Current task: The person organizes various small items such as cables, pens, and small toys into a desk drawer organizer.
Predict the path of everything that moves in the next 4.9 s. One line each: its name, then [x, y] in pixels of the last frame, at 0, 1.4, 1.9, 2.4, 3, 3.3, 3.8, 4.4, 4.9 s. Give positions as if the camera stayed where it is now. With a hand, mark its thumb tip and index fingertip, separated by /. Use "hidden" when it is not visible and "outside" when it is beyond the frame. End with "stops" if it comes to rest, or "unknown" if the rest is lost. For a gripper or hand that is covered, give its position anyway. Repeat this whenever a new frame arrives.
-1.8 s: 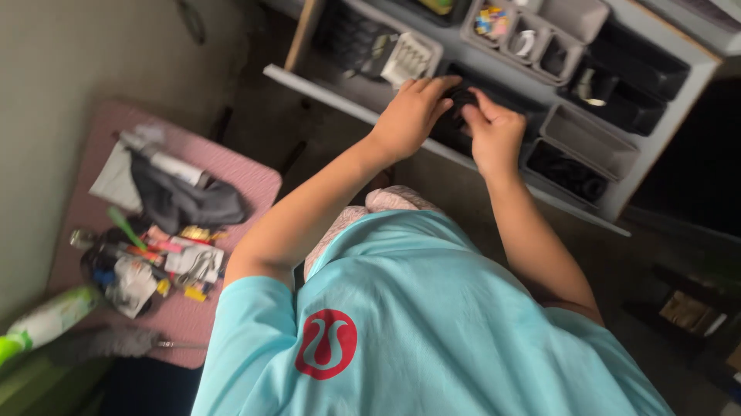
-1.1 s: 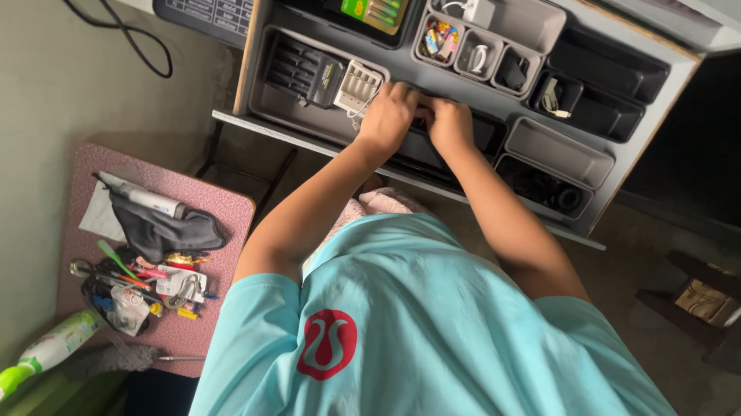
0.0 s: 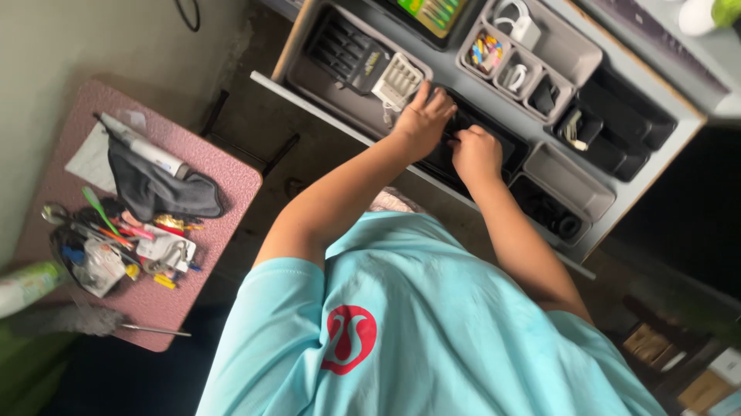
gray and yellow cloth: [160, 191] [171, 235] [172, 249] [164, 257] [107, 308] [64, 319] [54, 344] [83, 314] [92, 318]
short white USB cable: hidden hidden hidden hidden [29, 313] outside outside hidden hidden
left hand: [439, 132]/[453, 107] [197, 328]/[185, 331] [152, 345]/[138, 348] [145, 325]/[129, 324] [65, 335]/[73, 321] [50, 344]/[53, 333] [58, 361]/[54, 360] [98, 362]/[79, 368] [109, 357]/[97, 356]
right hand: [449, 146]/[454, 133] [178, 267]/[167, 261] [136, 271]/[142, 266] [114, 276]/[122, 272] [76, 348]/[77, 344] [44, 352]/[31, 347] [9, 390]/outside [17, 323]/[23, 334] [23, 318]/[31, 333]

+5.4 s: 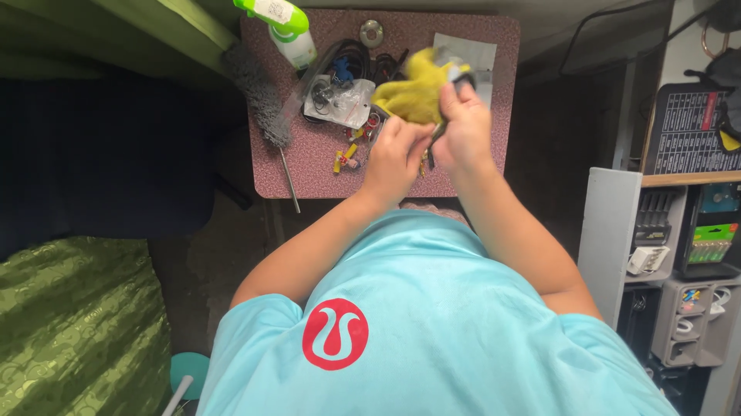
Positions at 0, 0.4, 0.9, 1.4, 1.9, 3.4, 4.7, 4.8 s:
gray and yellow cloth: [419, 90] [430, 82] [436, 141] [443, 149] [468, 132] [468, 132] [423, 134] [430, 138]
short white USB cable: [446, 98] [446, 101] [450, 107] [454, 112] [438, 120] [609, 291] hidden hidden
bundled beige cable: [388, 149] [388, 149] [388, 149] [388, 149] [388, 149] [388, 149] [365, 127] [367, 124]
left hand: [427, 139]/[427, 127] [427, 134]/[425, 128] [443, 117]/[442, 98] [428, 102]/[436, 83] [435, 117]/[438, 106] [623, 266]/[624, 266] [354, 137]/[365, 120] [358, 138]/[364, 122]
right hand: [444, 85]/[435, 75] [473, 75]/[436, 68] [457, 101]/[447, 107] [481, 119]/[459, 136] [445, 152]/[471, 113] [602, 314]/[608, 309] [433, 132]/[431, 123] [449, 127]/[442, 120]

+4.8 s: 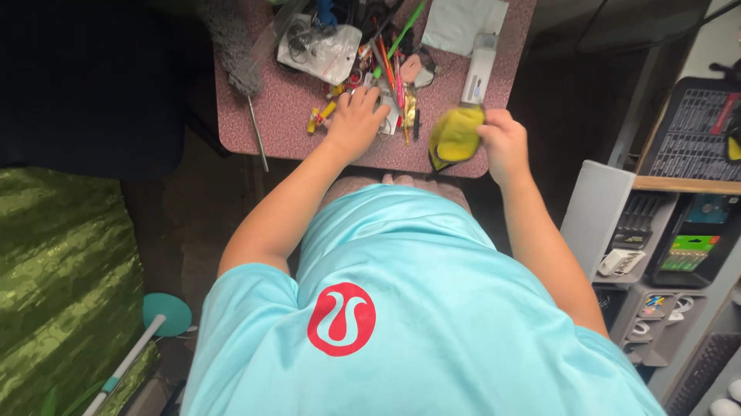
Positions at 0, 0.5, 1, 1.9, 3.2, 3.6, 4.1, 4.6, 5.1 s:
gray and yellow cloth: [456, 136] [450, 84] [417, 110] [432, 63] [439, 127] [447, 114] stops
bundled beige cable: [388, 110] [417, 102] [396, 89] hidden [412, 111] [482, 144] [684, 291] [655, 309] hidden
left hand: [377, 126]/[387, 110] [414, 116]/[419, 89] [404, 94]/[415, 80] [415, 98]/[416, 80] [403, 114]/[403, 114] [437, 140]/[446, 128] [621, 255]/[622, 252] [599, 282]/[612, 289] [622, 294]/[640, 296]
right hand: [480, 129]/[473, 119] [476, 128]/[463, 109] [415, 87]/[416, 77] [442, 102]/[425, 94] [466, 118]/[463, 110] [501, 150]/[496, 134] [610, 268]/[618, 253] [599, 300]/[619, 296] [615, 294]/[620, 296]

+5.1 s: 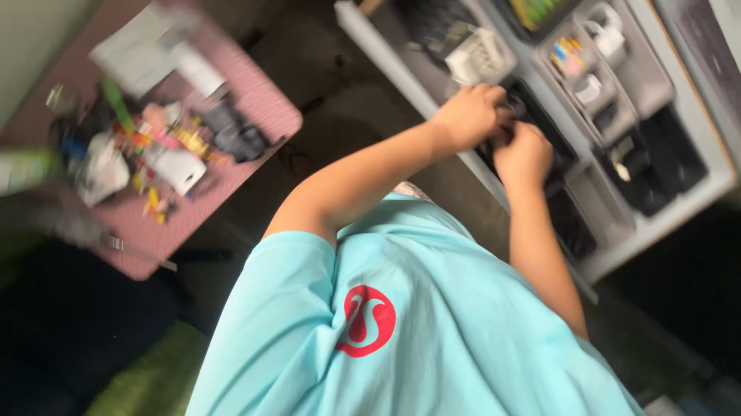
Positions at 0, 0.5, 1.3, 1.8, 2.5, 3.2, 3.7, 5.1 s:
gray and yellow cloth: [234, 129] [234, 129] [234, 129] [202, 152] [128, 162] [125, 154] [124, 156] [86, 100]
gray and black pen: hidden hidden [72, 194] [107, 184] [77, 204] [14, 215] outside outside
left hand: [490, 128]/[507, 110] [147, 199]/[142, 193] [79, 205]/[74, 202] [139, 208]/[117, 187] [112, 224]/[109, 215] [27, 267]/[31, 254] [17, 256]/[5, 241] [28, 234]/[33, 218]
right hand: [492, 128]/[500, 124] [224, 183]/[215, 173] [127, 180]/[125, 165] [148, 177]/[150, 169] [39, 185]/[33, 159] [20, 185]/outside [19, 194]/[8, 186] outside/[7, 153]

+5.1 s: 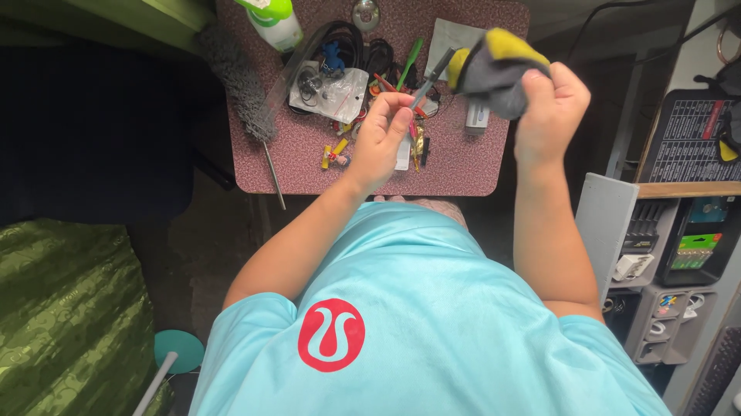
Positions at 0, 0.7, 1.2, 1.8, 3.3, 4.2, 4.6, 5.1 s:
gray and yellow cloth: [498, 73] [434, 97] [438, 150] [465, 171] [447, 161] [453, 75] [445, 78] [439, 129]
gray and black pen: [432, 79] [470, 88] [424, 73] [385, 53] [444, 115] [445, 96] [446, 88] [436, 84]
left hand: [408, 113]/[414, 104] [437, 114]/[433, 100] [418, 47]/[433, 41] [404, 68]/[411, 56] [433, 104]/[448, 99] [437, 122]/[437, 115] [424, 112]/[424, 115] [440, 92]/[447, 73]
right hand: [530, 75]/[524, 89] [464, 98]/[454, 80] [446, 112]/[433, 122] [480, 134]/[465, 145] [468, 132]/[460, 131] [484, 85]/[475, 63] [479, 78]/[461, 67] [447, 100]/[435, 115]

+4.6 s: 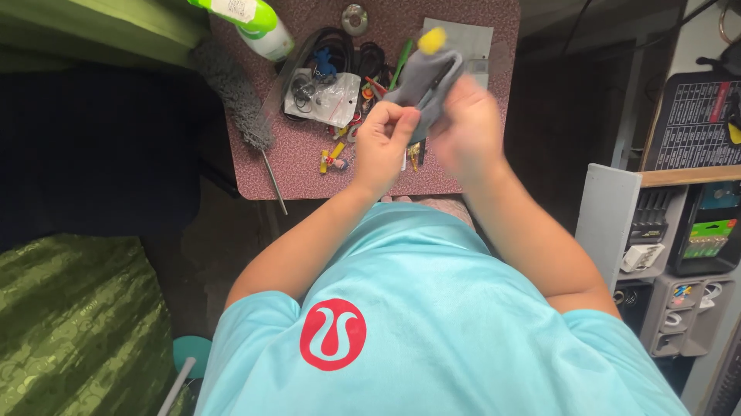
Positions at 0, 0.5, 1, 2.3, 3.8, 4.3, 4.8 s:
gray and yellow cloth: [426, 81] [427, 131] [425, 165] [567, 171] [542, 120] [477, 71] [448, 65]
gray and black pen: [433, 88] [421, 85] [419, 112] [496, 163] [493, 103] hidden hidden
green pen: [401, 62] [401, 62] [401, 62] [401, 62] [427, 37] [448, 60] [471, 84]
left hand: [412, 115]/[413, 117] [423, 95]/[429, 75] [421, 108]/[429, 107] [497, 154]/[514, 137] [432, 52]/[428, 43] [477, 115]/[480, 102] [471, 116]/[473, 100]
right hand: [463, 78]/[443, 68] [433, 101]/[423, 116] [441, 135]/[422, 147] [605, 176]/[594, 154] [575, 124]/[562, 101] [510, 50]/[507, 29] [497, 61]/[478, 58]

